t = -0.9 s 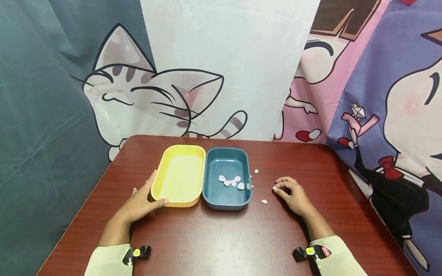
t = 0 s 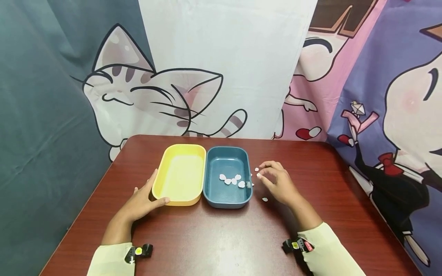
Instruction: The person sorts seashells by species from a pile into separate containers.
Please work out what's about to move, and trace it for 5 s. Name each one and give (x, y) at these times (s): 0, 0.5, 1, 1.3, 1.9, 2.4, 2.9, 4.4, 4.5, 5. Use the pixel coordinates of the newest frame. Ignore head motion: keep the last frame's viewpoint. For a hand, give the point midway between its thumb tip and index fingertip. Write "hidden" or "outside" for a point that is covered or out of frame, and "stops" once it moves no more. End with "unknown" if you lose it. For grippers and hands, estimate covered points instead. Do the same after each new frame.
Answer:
small white seashell: (259, 176) (241, 168) (217, 165) (204, 166) (192, 168) (196, 179) stops
right hand: (258, 177) (240, 170) (216, 167) (203, 168) (191, 167) (199, 165) (214, 165) (255, 166) (256, 166) (258, 168)

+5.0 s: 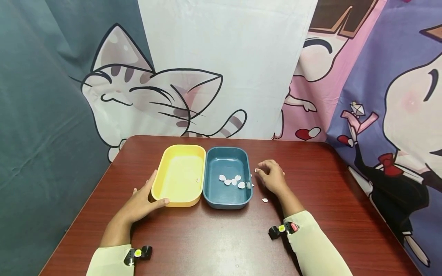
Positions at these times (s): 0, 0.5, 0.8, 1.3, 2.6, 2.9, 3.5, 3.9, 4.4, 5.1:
tiny round white seashell: (256, 170) (257, 170) (257, 170) (256, 170) (258, 163) (255, 161) (240, 159) (226, 161) (208, 163) (196, 164)
right hand: (258, 168) (256, 170) (256, 170) (255, 170) (258, 164) (255, 161) (240, 161) (225, 163) (207, 164) (195, 164)

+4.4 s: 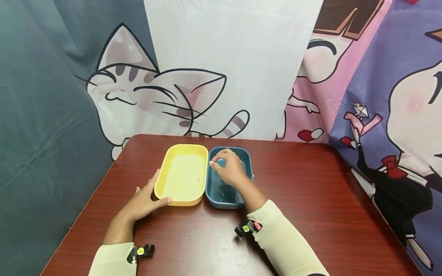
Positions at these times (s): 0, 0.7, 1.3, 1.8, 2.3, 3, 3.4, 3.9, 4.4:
tiny round white seashell: (211, 163) (199, 163) (193, 188) stops
right hand: (210, 164) (198, 164) (204, 162) (216, 162) (237, 163) (256, 172) (257, 176) (257, 180) (254, 186)

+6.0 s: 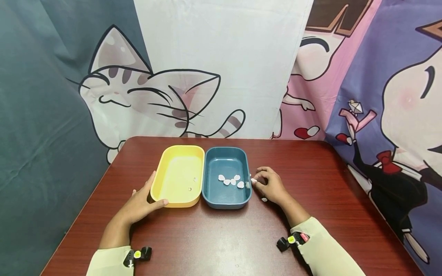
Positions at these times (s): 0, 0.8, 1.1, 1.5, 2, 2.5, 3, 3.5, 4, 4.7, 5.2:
white ridged seashell: (253, 181) (257, 172) (256, 169) (247, 162) (230, 161) (215, 161) (201, 168) (192, 170) (198, 188) stops
right hand: (253, 183) (257, 174) (256, 170) (247, 164) (229, 163) (213, 164) (199, 169) (190, 171) (191, 171) (201, 170) (211, 170)

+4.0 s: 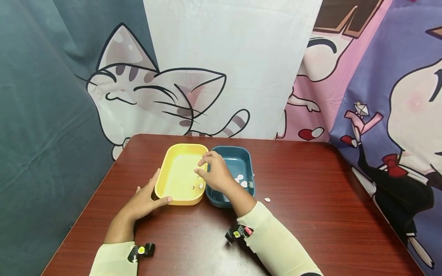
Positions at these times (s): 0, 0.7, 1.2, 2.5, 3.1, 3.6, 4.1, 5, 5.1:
right hand: (195, 170) (205, 168) (216, 169) (255, 179) (265, 183) (264, 190) (265, 196) (265, 201) (265, 201)

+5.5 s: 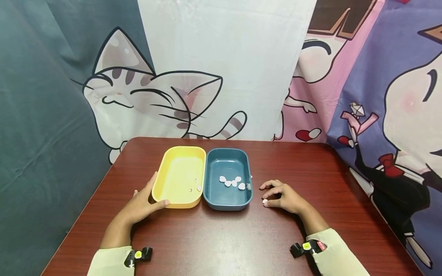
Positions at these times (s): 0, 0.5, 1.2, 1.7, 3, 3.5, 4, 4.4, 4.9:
oval white seashell: (264, 201) (265, 201) (264, 198) (266, 188) (233, 163) (208, 164) (196, 167) (194, 169) (194, 191)
right hand: (263, 203) (262, 203) (262, 200) (265, 189) (232, 165) (207, 166) (196, 169) (193, 170) (198, 167)

